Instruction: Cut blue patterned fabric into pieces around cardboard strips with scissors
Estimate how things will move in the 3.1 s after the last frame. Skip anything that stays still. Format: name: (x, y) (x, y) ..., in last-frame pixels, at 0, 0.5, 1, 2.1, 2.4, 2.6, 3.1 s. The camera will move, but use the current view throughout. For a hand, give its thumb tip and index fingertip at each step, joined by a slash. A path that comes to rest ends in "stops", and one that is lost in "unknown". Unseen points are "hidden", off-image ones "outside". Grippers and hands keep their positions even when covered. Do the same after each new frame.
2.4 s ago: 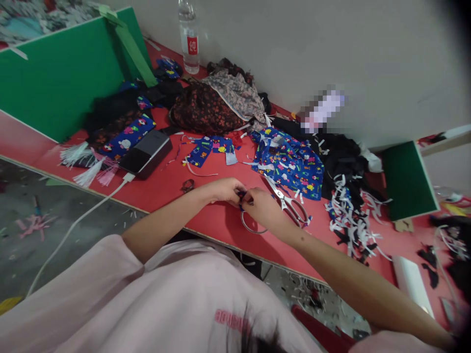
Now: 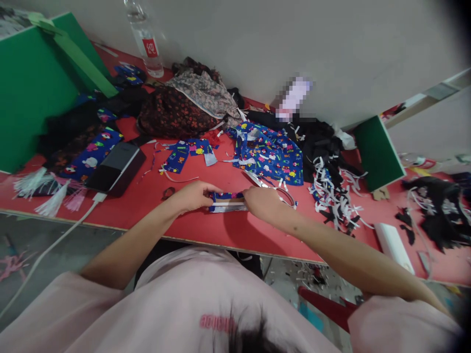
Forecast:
blue patterned fabric piece with cardboard strip: (227, 202) (227, 201) (228, 203) (234, 206) (234, 208) (236, 210) (238, 212)
left hand: (210, 206)/(226, 196) (212, 204)/(224, 196) (228, 202)/(221, 196) (240, 206)/(246, 208) (243, 208)/(249, 209) (244, 209)/(247, 211) (249, 214)/(250, 214)
right hand: (252, 199)/(249, 200) (251, 200)/(248, 200) (251, 199)/(247, 201) (259, 198)/(258, 199) (263, 201)/(260, 202) (260, 201)/(260, 201) (262, 204)/(261, 205)

